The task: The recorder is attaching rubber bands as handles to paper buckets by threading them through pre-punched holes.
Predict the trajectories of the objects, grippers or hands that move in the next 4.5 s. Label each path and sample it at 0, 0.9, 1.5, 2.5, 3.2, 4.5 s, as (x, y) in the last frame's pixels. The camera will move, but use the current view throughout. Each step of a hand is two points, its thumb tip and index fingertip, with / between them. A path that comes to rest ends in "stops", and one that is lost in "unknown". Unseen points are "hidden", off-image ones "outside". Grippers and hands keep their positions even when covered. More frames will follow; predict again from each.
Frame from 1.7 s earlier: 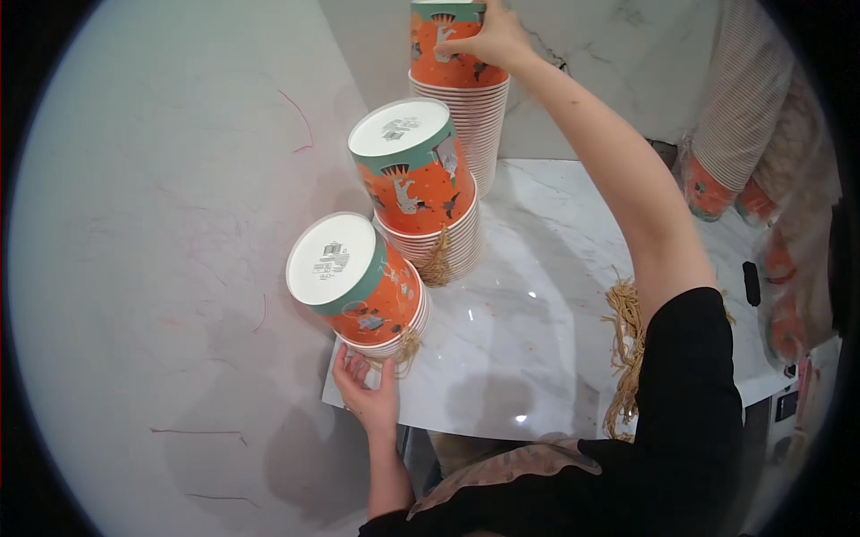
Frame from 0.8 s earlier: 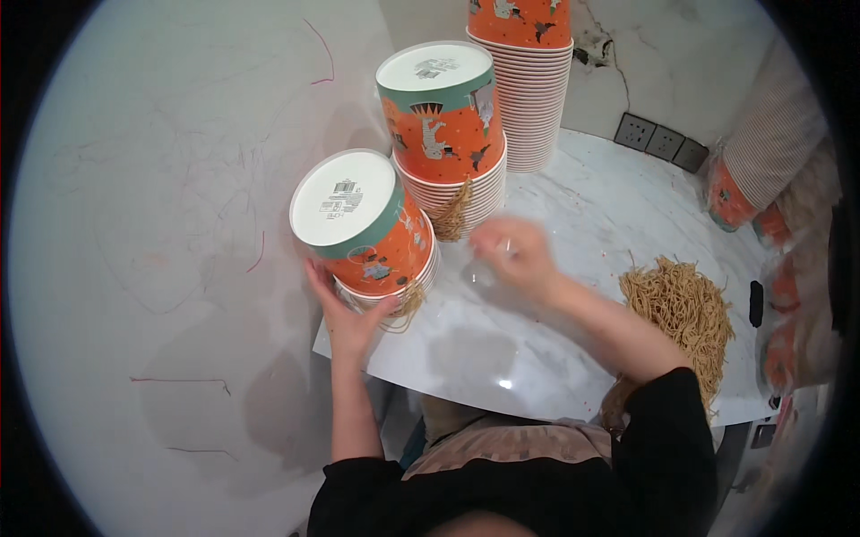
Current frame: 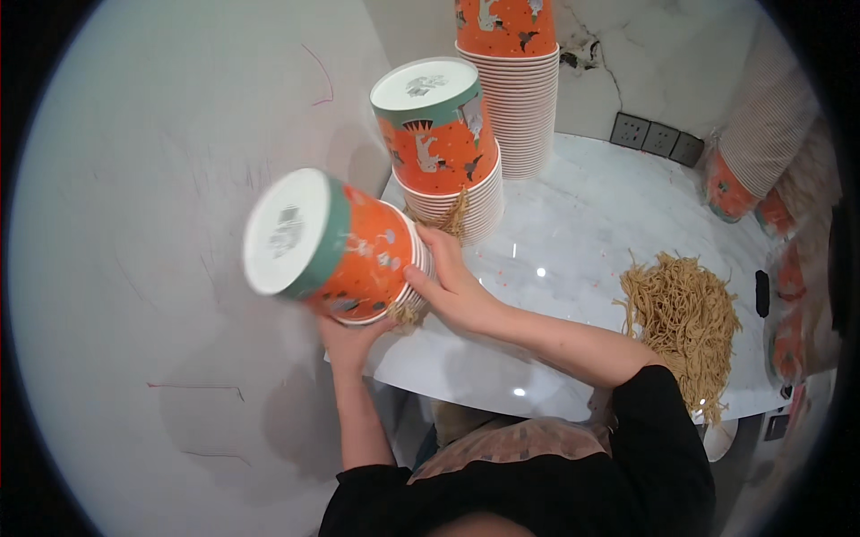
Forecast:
short stack of orange paper buckets with handles: (339, 248) (376, 56) (410, 83) (424, 73) (414, 89) (414, 89)
taller stack of orange paper buckets with handles: (442, 148) (442, 148) (442, 148) (450, 174) (441, 183) (441, 183)
orange paper bucket: (505, 21) (505, 21) (505, 21) outside (619, 152) (578, 243)
left hand: (395, 319)/(332, 276) (413, 116)/(352, 82) (421, 166)/(352, 108) (473, 208)/(398, 195) (492, 249)/(420, 222) (556, 297)/(569, 286)
right hand: (409, 272)/(418, 227) (456, 78)/(461, 42) (471, 152)/(485, 106) outside (693, 161)/(653, 149) (660, 290)/(662, 288)

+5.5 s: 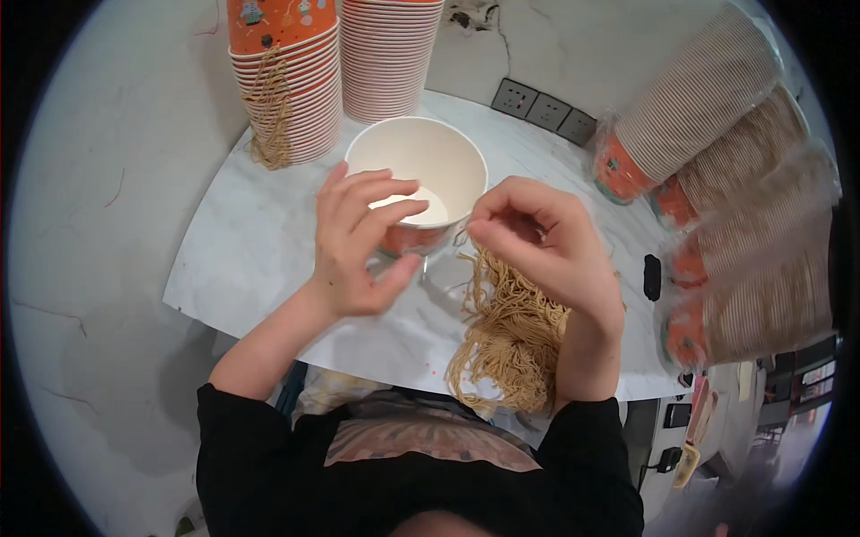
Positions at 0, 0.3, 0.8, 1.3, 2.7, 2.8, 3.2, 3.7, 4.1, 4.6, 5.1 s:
orange paper bucket: (418, 181) (418, 181) (418, 181) (418, 181) (419, 173) (417, 175) (408, 180) (372, 170) (352, 193) (370, 198) (363, 202)
tan rubber band: (464, 236) (459, 241) (428, 278) (400, 311) (562, 173) (559, 150) (535, 165) (463, 225) (410, 221) (404, 226) (400, 229)
left hand: (405, 238)/(420, 207) (420, 269)/(445, 263) (400, 310)/(411, 324) (389, 307)/(387, 339) (432, 231)/(426, 199) (431, 238)/(428, 202) (411, 235)/(413, 207) (388, 238)/(402, 199) (375, 252)/(380, 193) (397, 269)/(384, 195) (379, 243)/(387, 212)
right hand: (477, 227)/(482, 227) (508, 235)/(510, 228) (518, 245)/(517, 221) (433, 310)/(433, 305) (542, 80)/(543, 73) (557, 21)/outside (587, 62)/(582, 59) (427, 172)/(432, 157) (429, 225)/(427, 213) (419, 237)/(427, 226) (419, 242)/(419, 223)

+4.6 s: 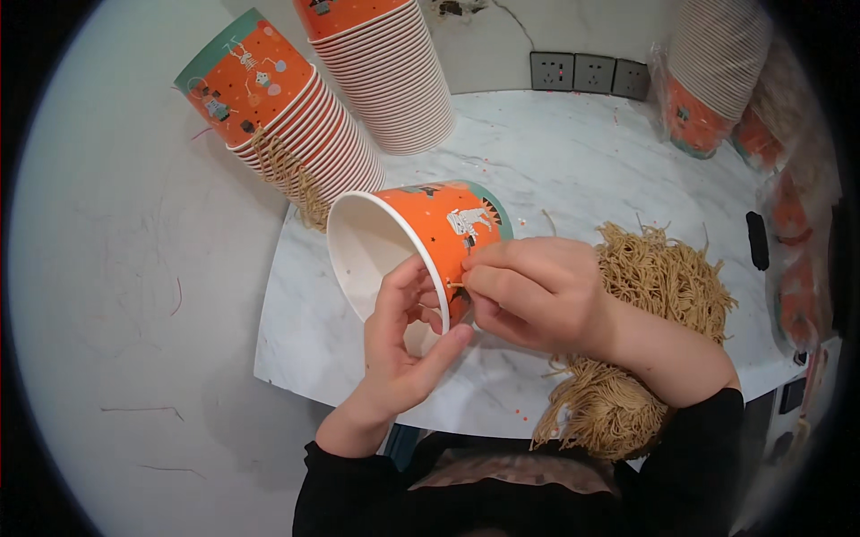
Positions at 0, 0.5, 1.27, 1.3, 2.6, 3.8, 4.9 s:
orange paper bucket: (419, 252) (411, 260) (420, 266) (424, 266) (458, 259) (435, 266) (442, 288)
tan rubber band: (457, 285) (455, 286) (443, 297) (442, 294) (462, 301) (445, 275) (462, 296)
left hand: (464, 328)/(429, 249) (436, 306)/(438, 268) (435, 305)/(426, 268) (430, 301)/(422, 267) (445, 307)/(436, 279) (428, 289)/(430, 286) (463, 288)/(445, 243)
right hand: (480, 290)/(482, 280) (482, 294)/(471, 279) (479, 305)/(460, 287) (478, 303)/(460, 286) (480, 299)/(473, 292) (508, 292)/(466, 282) (477, 298)/(476, 290)

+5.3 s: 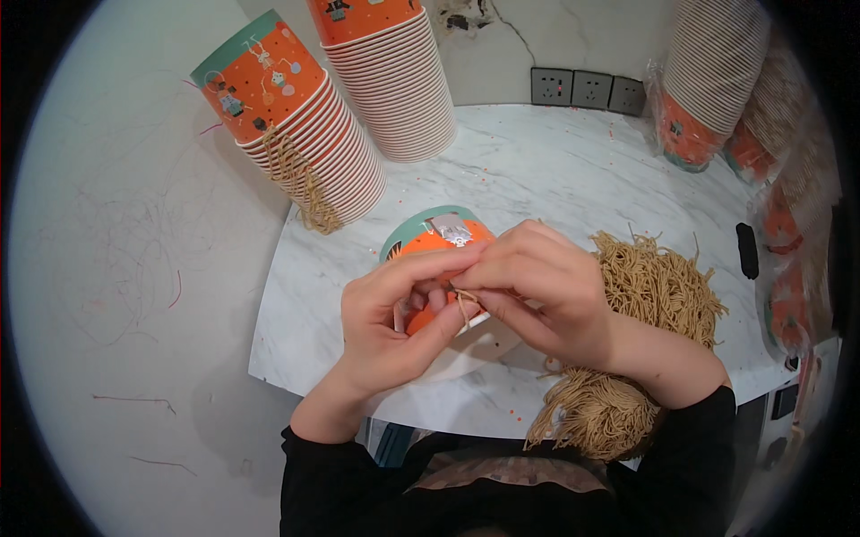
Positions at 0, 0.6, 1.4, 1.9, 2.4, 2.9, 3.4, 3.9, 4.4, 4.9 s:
orange paper bucket: (443, 275) (455, 278) (443, 277) (447, 275) (448, 276) (456, 271) (471, 261) (473, 254) (469, 245) (467, 246)
tan rubber band: (462, 301) (475, 301) (464, 313) (473, 309) (473, 300) (477, 282) (485, 268) (482, 250) (474, 259) (478, 257)
left hand: (462, 309)/(466, 256) (462, 297)/(461, 277) (457, 319)/(446, 317) (466, 306)/(457, 309) (466, 306)/(462, 310) (476, 298)/(469, 303) (477, 284)/(478, 292) (475, 284)/(477, 278) (466, 279)/(466, 274) (467, 287)/(468, 276)
right hand: (479, 296)/(473, 283) (483, 287)/(485, 274) (474, 314)/(479, 304) (478, 315)/(486, 303) (480, 320)/(488, 309) (484, 309)/(498, 300) (496, 296)/(504, 287) (496, 290)/(497, 272) (494, 282)/(490, 258) (496, 280)/(496, 265)

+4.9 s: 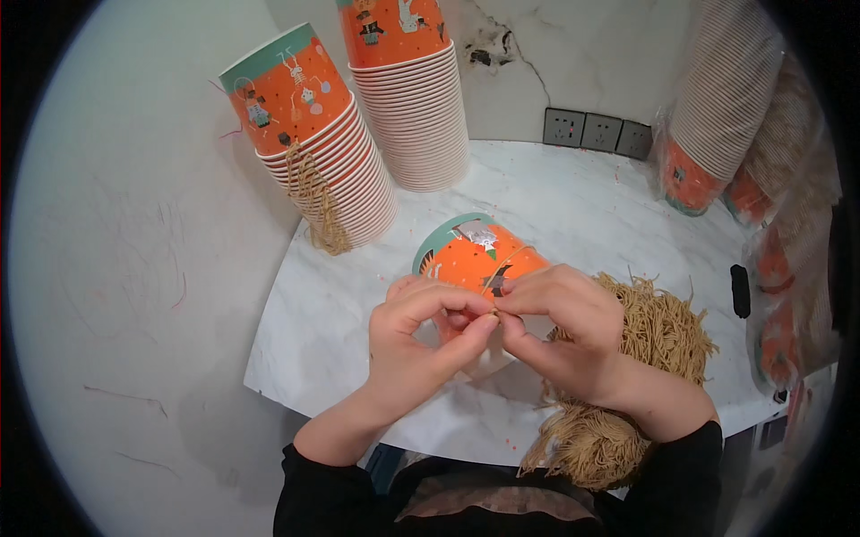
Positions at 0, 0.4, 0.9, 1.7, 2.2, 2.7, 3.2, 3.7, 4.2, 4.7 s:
orange paper bucket: (481, 282) (480, 286) (475, 289) (468, 290) (465, 289) (464, 289) (473, 289) stops
left hand: (477, 320)/(479, 310) (488, 309)/(493, 299) (490, 315)/(489, 308) (465, 296)/(468, 294) (464, 304)/(466, 299) (461, 301)/(459, 308) (458, 288)/(455, 285) (453, 303)/(448, 297) (456, 294)/(457, 286) (457, 304)/(463, 303)

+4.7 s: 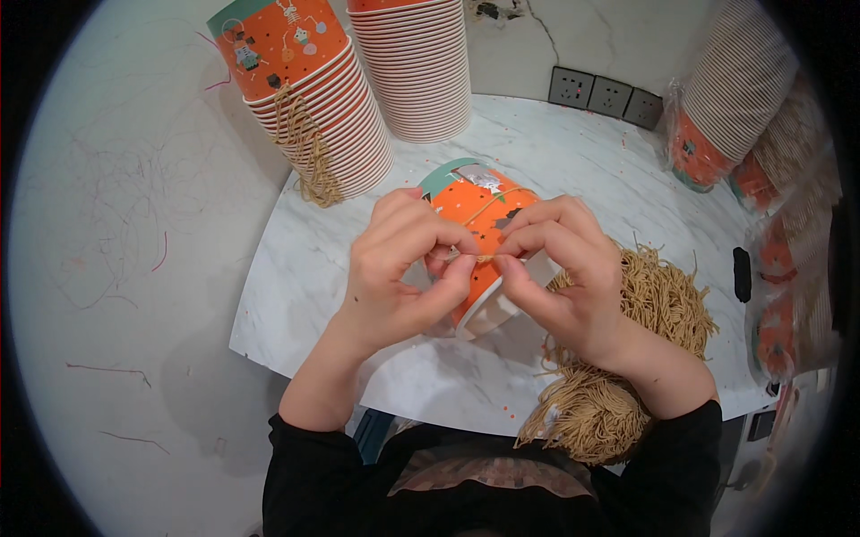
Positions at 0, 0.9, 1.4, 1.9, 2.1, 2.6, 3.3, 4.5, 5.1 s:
orange paper bucket: (482, 239) (478, 240) (477, 242) (479, 244) (485, 246) (490, 254) (480, 256) (474, 269) (475, 268)
tan rubber band: (484, 256) (481, 260) (486, 260) (488, 255) (496, 258) (483, 254) (461, 254) (458, 253) (454, 257)
left hand: (457, 257)/(464, 255) (455, 271)/(460, 258) (470, 267)/(464, 264) (472, 250)/(465, 246) (484, 260)/(480, 252) (462, 256)/(452, 218) (399, 239)/(381, 232) (410, 209)/(403, 201) (403, 223)/(383, 211)
right hand: (509, 268)/(515, 252) (511, 265)/(517, 252) (509, 269)/(516, 255) (511, 271)/(518, 258) (511, 267)/(514, 250) (526, 276)/(532, 262) (533, 280)/(529, 266) (527, 295)/(520, 294) (513, 300)/(525, 288)

